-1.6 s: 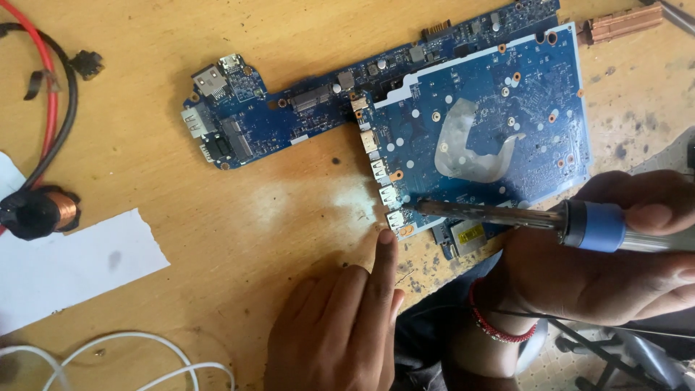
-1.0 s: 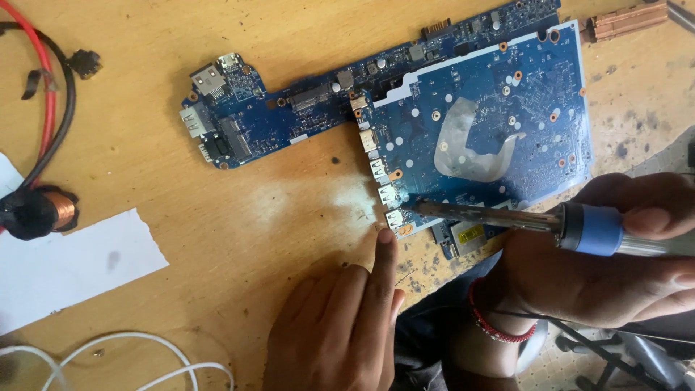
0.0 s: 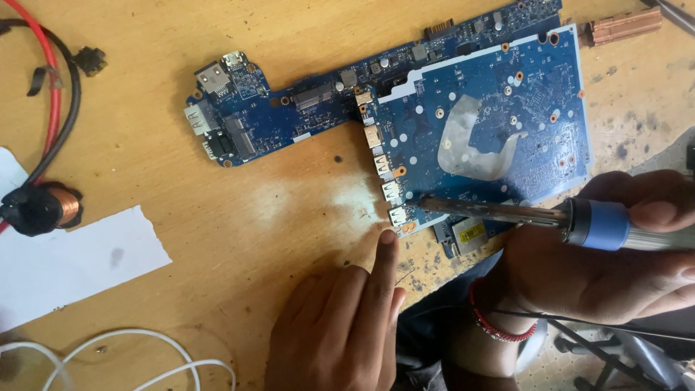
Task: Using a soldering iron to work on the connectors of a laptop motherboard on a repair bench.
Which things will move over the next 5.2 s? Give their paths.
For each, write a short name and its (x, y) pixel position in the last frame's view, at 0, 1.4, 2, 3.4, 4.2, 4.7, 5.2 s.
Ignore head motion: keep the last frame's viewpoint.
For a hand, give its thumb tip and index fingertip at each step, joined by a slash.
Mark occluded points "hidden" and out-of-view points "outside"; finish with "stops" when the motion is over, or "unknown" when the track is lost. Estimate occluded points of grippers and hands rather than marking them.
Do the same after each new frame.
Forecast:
right hand: (687, 259)/(659, 234) (679, 250)/(638, 208) (684, 247)/(627, 202) (679, 254)/(646, 218) (680, 249)/outside (685, 258)/(641, 219) (683, 238)/(626, 206)

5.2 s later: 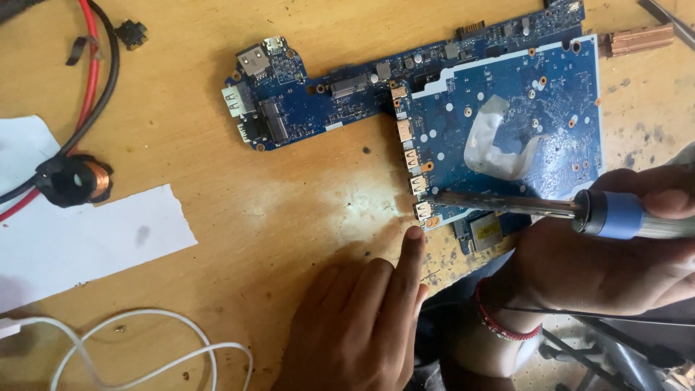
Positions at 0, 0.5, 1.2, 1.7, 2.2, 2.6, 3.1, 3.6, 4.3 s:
blue-handled soldering iron: (604, 214) (603, 213) (603, 214) (599, 212) (597, 210) (600, 211) (599, 213) (594, 209) (593, 204)
right hand: outside/(644, 206) outside/(640, 203) outside/(643, 205) (691, 244)/(658, 215) (692, 243)/(661, 206) outside/(650, 198) (694, 229)/(640, 211) (691, 239)/(674, 211) (686, 224)/(686, 197)

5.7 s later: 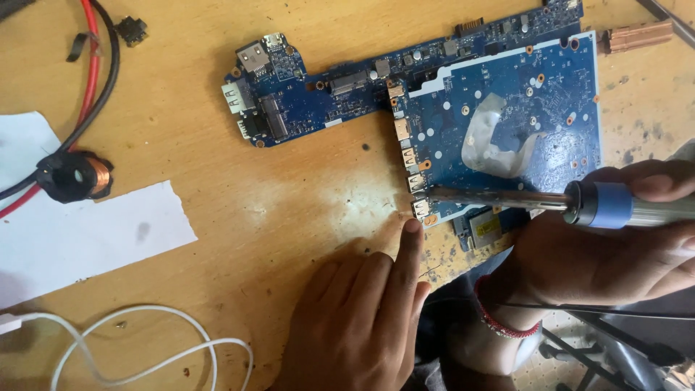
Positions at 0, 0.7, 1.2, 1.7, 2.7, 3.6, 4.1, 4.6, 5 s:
blue-handled soldering iron: (594, 204) (597, 204) (622, 205) (625, 213) (584, 314) (551, 353) (555, 362) (549, 366) (551, 369)
left hand: (430, 285)/(417, 221) (431, 286)/(415, 224) (432, 289)/(415, 229) (433, 292)/(421, 237) (425, 308)/(416, 253) stops
right hand: (692, 236)/outside outside/(673, 199) outside/(675, 200) outside (604, 335)/(655, 378) outside outside (564, 386)/outside (585, 373)/outside

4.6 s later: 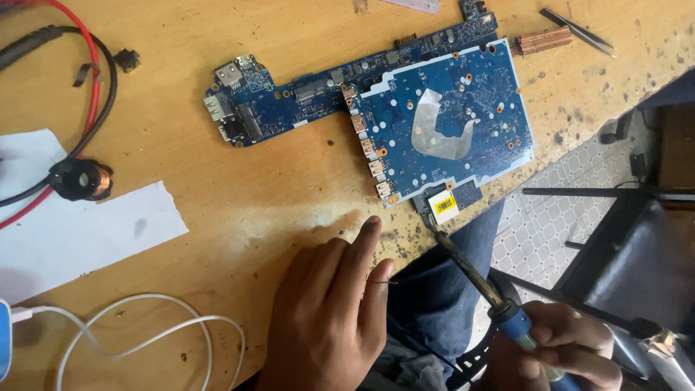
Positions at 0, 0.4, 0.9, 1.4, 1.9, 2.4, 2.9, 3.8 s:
blue-handled soldering iron: (513, 320) (518, 326) (516, 317) (536, 310) (515, 311) (502, 323) (489, 332) (518, 307)
short piece of thin solder wire: (383, 282) (383, 280) (387, 265) (392, 250) stops
left hand: (390, 265)/(379, 220) (390, 264)/(378, 219) (390, 266)/(377, 221) (377, 266)/(382, 257) stops
right hand: (526, 335)/(545, 358) (546, 325)/(549, 362) (539, 351)/(559, 359) (550, 344)/(569, 342) (536, 343)/(545, 338) (517, 352)/(524, 357) (483, 354)/(492, 354) (530, 340)/(545, 338)

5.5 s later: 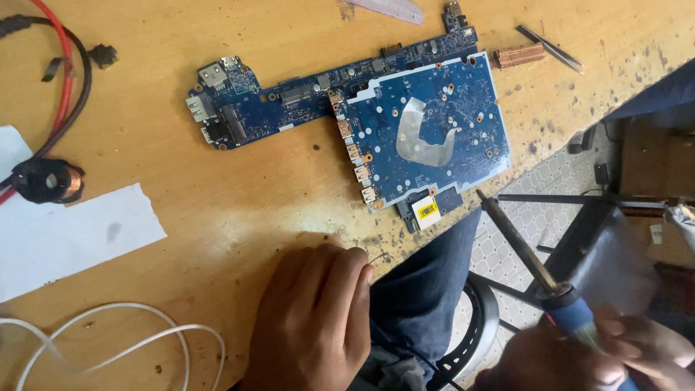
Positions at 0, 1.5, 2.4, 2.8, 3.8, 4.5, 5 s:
blue-handled soldering iron: (568, 310) (489, 272) (489, 269) (489, 266) (487, 264) (489, 267) (491, 261)
left hand: (366, 269)/(367, 267) (349, 276)/(366, 219) (347, 271)/(365, 216) (346, 270)/(365, 218) (346, 266)/(365, 218) (342, 275)/(363, 218) (343, 269)/(363, 217)
right hand: (605, 307)/(574, 352) (513, 290)/(543, 293) (507, 298)/(547, 292) (513, 298)/(546, 284) (508, 297)/(541, 285) (512, 295)/(544, 285) (516, 283)/(541, 276)

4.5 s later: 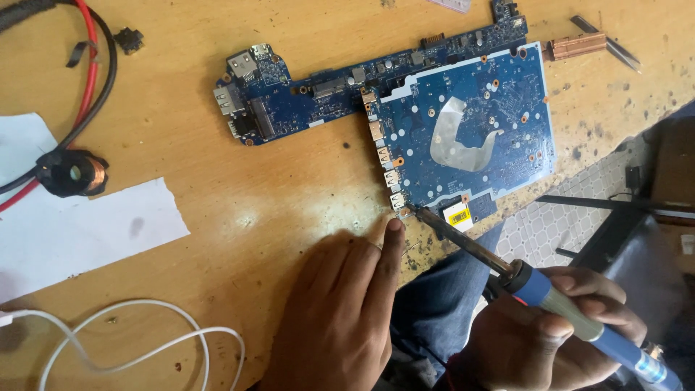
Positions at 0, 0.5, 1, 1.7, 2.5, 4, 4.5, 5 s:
blue-handled soldering iron: (530, 286) (534, 281) (536, 285) (552, 285) (530, 272) (530, 262) (531, 261) (528, 267)
right hand: (557, 322)/(592, 311) (566, 311)/(590, 302) (566, 321)/(605, 312) (589, 303)/(613, 308) (562, 307)/(597, 296) (562, 296)/(594, 282) (566, 294)/(591, 281) (560, 307)/(593, 294)

